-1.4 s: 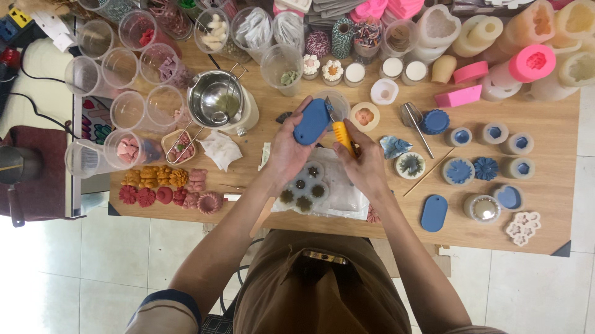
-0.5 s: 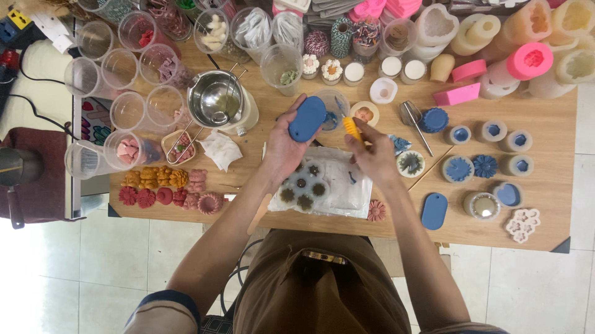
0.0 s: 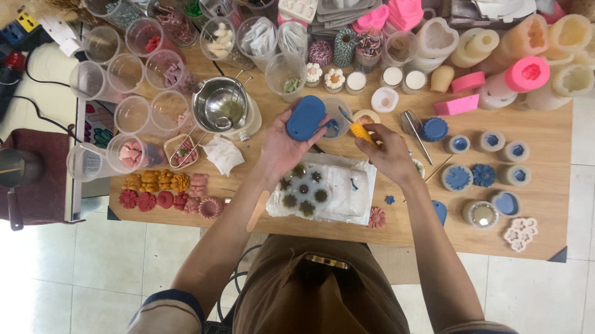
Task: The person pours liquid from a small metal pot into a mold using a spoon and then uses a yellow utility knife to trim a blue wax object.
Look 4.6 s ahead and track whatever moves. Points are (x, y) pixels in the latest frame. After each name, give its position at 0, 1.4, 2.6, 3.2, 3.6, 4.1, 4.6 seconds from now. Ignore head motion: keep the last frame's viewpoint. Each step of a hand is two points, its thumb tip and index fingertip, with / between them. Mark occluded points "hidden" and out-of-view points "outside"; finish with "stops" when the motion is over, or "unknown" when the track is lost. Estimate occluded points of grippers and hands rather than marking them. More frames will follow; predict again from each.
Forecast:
blue oval wax tag: (306, 118) (312, 116) (314, 122) (313, 124) (316, 122) (320, 117) (317, 112)
yellow utility knife: (361, 133) (347, 148) (355, 141) (359, 136) (369, 157) (366, 139) (366, 140)
left hand: (290, 111)/(306, 101) (302, 116)/(307, 94) (304, 122)/(310, 102) (304, 123)/(311, 102) (312, 122)/(319, 97) (313, 112)/(320, 98) (322, 101)/(318, 80)
right hand: (357, 139)/(364, 123) (344, 162)/(344, 135) (352, 154)/(354, 130) (356, 149)/(359, 126) (366, 144)/(360, 149) (365, 141)/(360, 134) (366, 148)/(364, 140)

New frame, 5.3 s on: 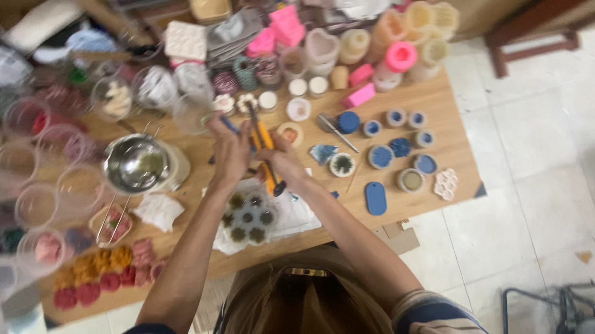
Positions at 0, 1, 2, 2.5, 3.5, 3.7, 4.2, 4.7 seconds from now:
yellow utility knife: (265, 147) (275, 142) (270, 154) (271, 154) (277, 153) (278, 153) stops
left hand: (247, 123)/(222, 113) (223, 118)/(223, 111) (237, 130)/(209, 113) (236, 130)/(209, 115) (233, 131)/(210, 115) (232, 132)/(211, 115) (227, 132)/(213, 117) (226, 133)/(216, 116)
right hand: (258, 155)/(257, 136) (264, 139)/(261, 128) (266, 161)/(265, 138) (267, 161)/(266, 138) (275, 162)/(269, 138) stops

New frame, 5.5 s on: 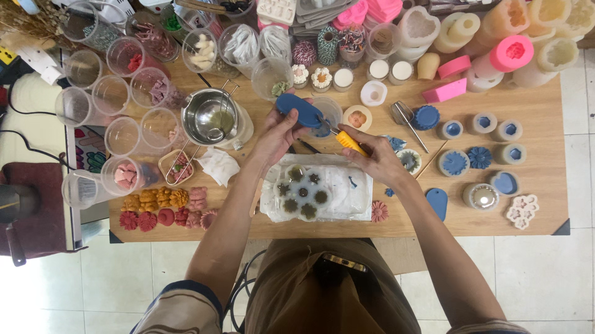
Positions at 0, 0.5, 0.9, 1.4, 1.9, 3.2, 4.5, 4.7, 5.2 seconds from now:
blue oval wax tag: (299, 110) (300, 114) (302, 116) (302, 116) (302, 113) (301, 114) (305, 105) (300, 110) (313, 119)
yellow utility knife: (349, 142) (350, 142) (350, 143) (349, 135) (349, 141) (356, 142) (392, 159) (398, 161) (393, 160)
left hand: (293, 110)/(293, 90) (294, 110)/(297, 90) (293, 111)/(295, 89) (298, 111)/(297, 92) (302, 109)/(298, 89) (298, 122)/(292, 91) (301, 112)/(292, 77) (296, 116)/(289, 83) (307, 125)/(302, 86)
right hand: (342, 152)/(340, 125) (344, 154)/(341, 127) (345, 156)/(340, 127) (345, 148)/(341, 119) (345, 153)/(341, 125) (351, 122)/(344, 130) (389, 149)/(385, 152) (399, 157)/(393, 148) (389, 161)/(399, 142)

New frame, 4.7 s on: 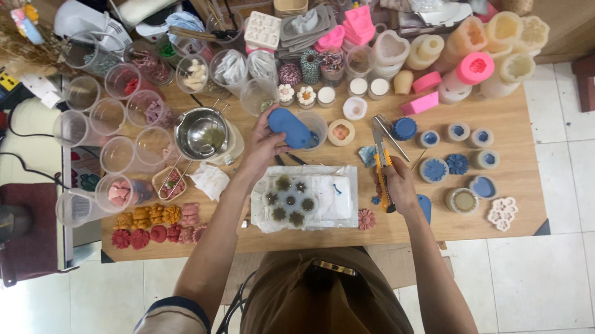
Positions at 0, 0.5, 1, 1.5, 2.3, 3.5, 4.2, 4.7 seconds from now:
blue oval wax tag: (289, 128) (300, 135) (295, 145) (325, 134) (315, 126) (312, 137) (359, 142) (375, 163)
yellow utility knife: (383, 172) (379, 172) (366, 183) (366, 192) stops
left hand: (285, 134)/(278, 104) (296, 140)/(289, 106) (305, 130)/(297, 131) (296, 105)/(302, 101) (318, 123)/(314, 117) (306, 112)/(307, 112) (316, 131)/(318, 124) (334, 125)/(334, 139)
right hand: (385, 168)/(378, 161) (376, 173)/(384, 155) (368, 181)/(372, 160) (335, 140)/(334, 136) (322, 141)/(323, 132) (325, 145)/(324, 136) (370, 152)/(367, 144) (386, 169)/(388, 155)

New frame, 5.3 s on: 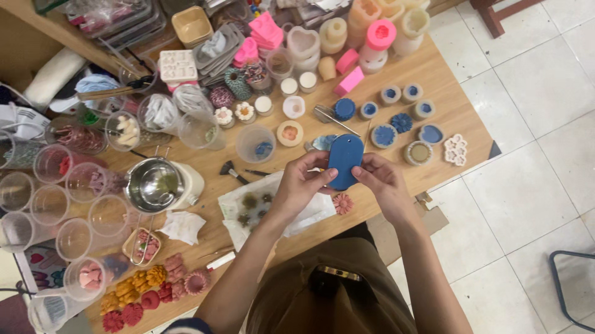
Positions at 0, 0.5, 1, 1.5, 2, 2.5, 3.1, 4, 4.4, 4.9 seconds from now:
blue oval wax tag: (345, 161) (435, 127) (430, 118) (447, 111) stops
blue oval wax tag: (381, 176) (381, 176) (382, 177) (393, 183) (286, 252) (236, 176) (248, 141) (247, 148) stops
yellow utility knife: (326, 175) (326, 175) (326, 175) (326, 175) (316, 165) (355, 154) (279, 150) (279, 145) (281, 149) (283, 138)
left hand: (335, 172)/(337, 157) (344, 180)/(346, 188) (394, 186)/(361, 169) (398, 185)/(382, 170) (247, 274)/(256, 232) (215, 178)/(221, 154) (230, 136)/(236, 126) (231, 145)/(239, 132) stops
right hand: (357, 168)/(351, 161) (442, 129)/(441, 127) (445, 121)/(443, 114) (402, 139)/(398, 136) (324, 192)/(322, 157) (377, 174)/(356, 152) (289, 160)/(284, 138) (291, 159)/(281, 140) (293, 163)/(282, 144) (294, 150)/(286, 131)

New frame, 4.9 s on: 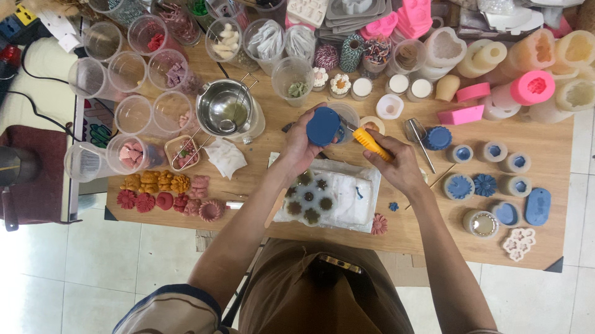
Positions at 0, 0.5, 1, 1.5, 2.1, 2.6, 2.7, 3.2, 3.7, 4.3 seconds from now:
yellow utility knife: (370, 143) (371, 150) (366, 161) (371, 144) (368, 148) (373, 138) (375, 138) (376, 139) (371, 116) (352, 146)
left hand: (311, 113)/(325, 105) (311, 113)/(328, 107) (309, 112)/(322, 105) (312, 114)/(328, 106) (310, 113)/(326, 105) (312, 113)/(327, 107) (312, 114)/(324, 103) (300, 105)/(325, 110) (296, 109)/(322, 112) (309, 121)/(325, 108)
right hand: (366, 155)/(370, 131) (364, 162)/(368, 136) (359, 175)/(360, 147) (367, 156)/(371, 133) (364, 162)/(366, 137) (367, 151)/(370, 126) (370, 151)/(374, 129) (369, 148)/(374, 133) (351, 135)/(358, 119) (348, 154)/(355, 129)

